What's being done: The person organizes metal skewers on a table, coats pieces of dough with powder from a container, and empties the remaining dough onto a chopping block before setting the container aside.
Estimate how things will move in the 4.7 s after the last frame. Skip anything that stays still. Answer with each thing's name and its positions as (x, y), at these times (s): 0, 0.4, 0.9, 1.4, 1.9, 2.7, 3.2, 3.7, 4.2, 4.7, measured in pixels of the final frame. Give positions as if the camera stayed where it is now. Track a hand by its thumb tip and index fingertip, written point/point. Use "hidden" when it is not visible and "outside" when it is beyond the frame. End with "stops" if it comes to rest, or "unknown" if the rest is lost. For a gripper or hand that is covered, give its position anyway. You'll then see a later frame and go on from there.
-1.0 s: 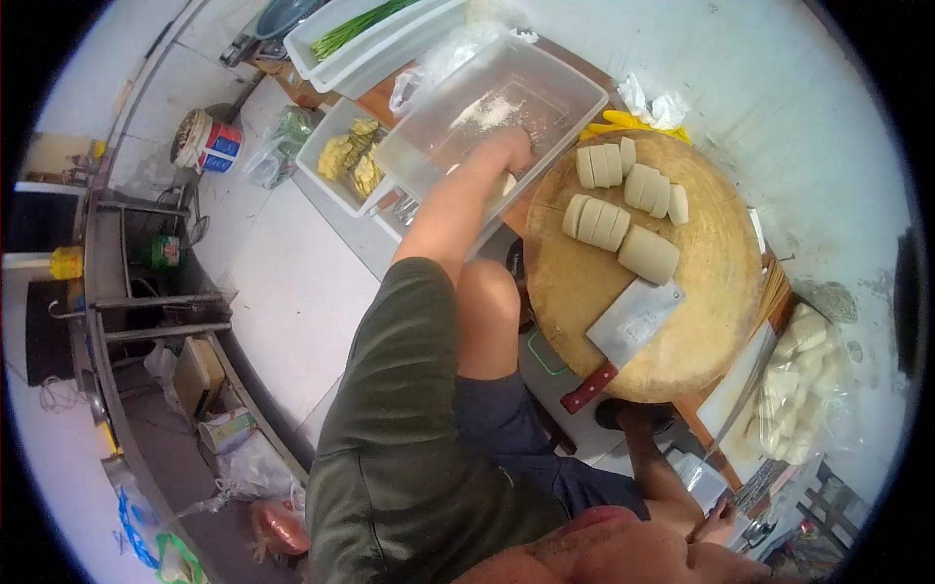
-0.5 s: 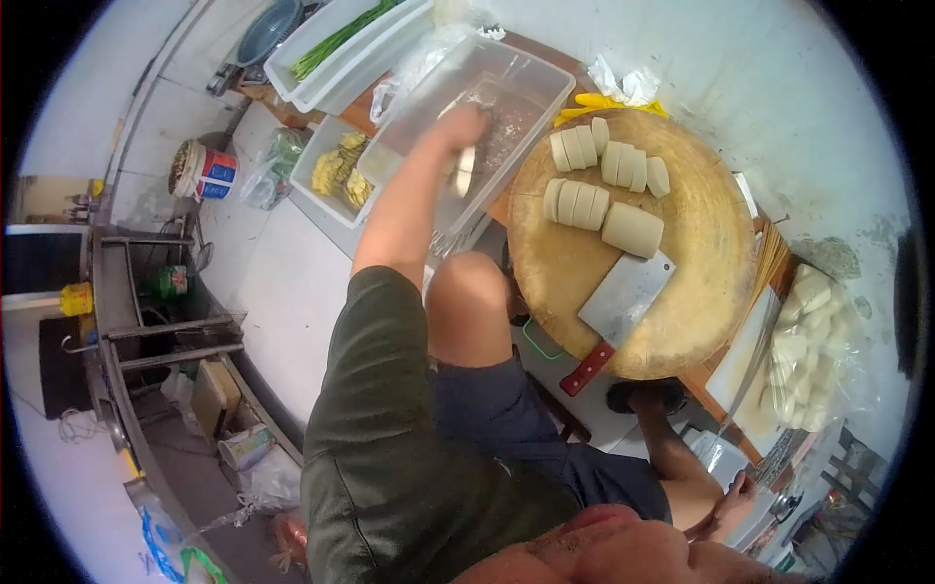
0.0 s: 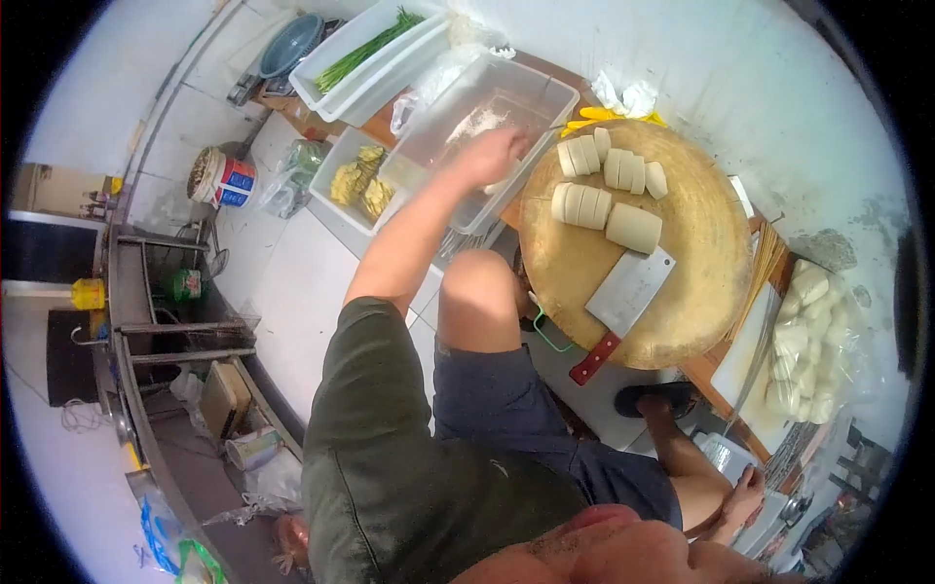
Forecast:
large clear plastic container: (479, 142) (479, 142) (479, 142) (479, 142) (479, 142) (479, 142) (481, 139) (505, 78) (762, 287) (797, 368)
bunch of skewered dough slices: (494, 182) (501, 158) (548, 147) (614, 135) (708, 191) (701, 206) stops
left hand: (520, 139)/(517, 136) (495, 108)/(499, 112) (517, 156)/(522, 144) (670, 206)/(673, 201) (736, 259)/(735, 258) (480, 148)/(445, 140) (437, 214)/(433, 213) (402, 179)/(404, 167) (630, 284)/(630, 262) (702, 342)/(700, 318)
right hand: (754, 467)/(753, 470) (752, 474)/(751, 477) (755, 471)/(753, 473) (753, 479)/(752, 482) (755, 478)/(753, 479) (757, 471)/(757, 473) (755, 470)/(756, 472) (816, 448)/(831, 430) unknown

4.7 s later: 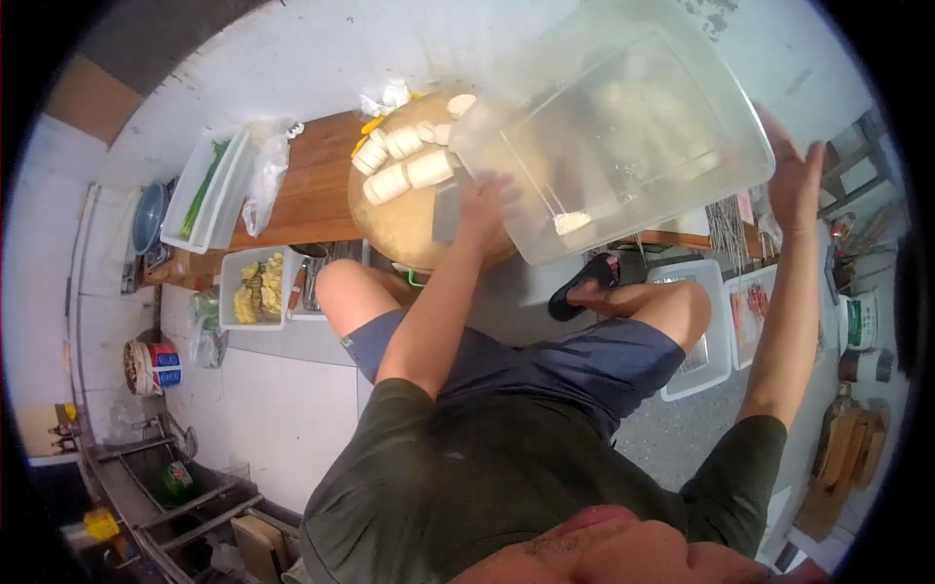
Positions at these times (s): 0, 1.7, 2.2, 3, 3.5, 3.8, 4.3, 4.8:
large clear plastic container: (617, 139) (429, 60) (494, 52) (241, 7) (80, 111) (59, 289) (101, 485) (78, 457)
left hand: (502, 180)/(496, 172) (316, 124)/(316, 124) (369, 61)/(368, 63) (157, 148)/(170, 155) (60, 334)/(76, 331) (100, 473)/(114, 468) (150, 558)/(156, 550) (106, 520)/(117, 519)
right hand: (818, 147)/(767, 119) (671, 205)/(659, 217) (646, 267)/(633, 274) (647, 257)/(650, 279) (490, 15)/(503, 32) (92, 82)/(109, 90) (34, 403)/(59, 377) (39, 388)/(61, 377)

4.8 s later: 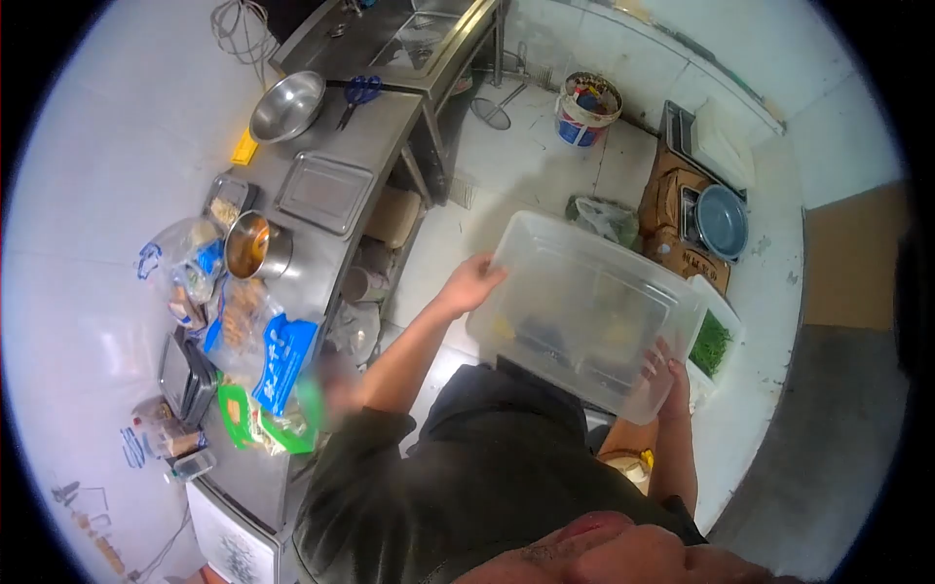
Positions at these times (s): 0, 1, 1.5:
large clear plastic container: (587, 314) outside outside
left hand: (498, 272)/(491, 262) (435, 184)/(433, 191) (461, 100)/(455, 109)
right hand: (672, 361)/(661, 338) (623, 24)/outside (606, 24)/outside

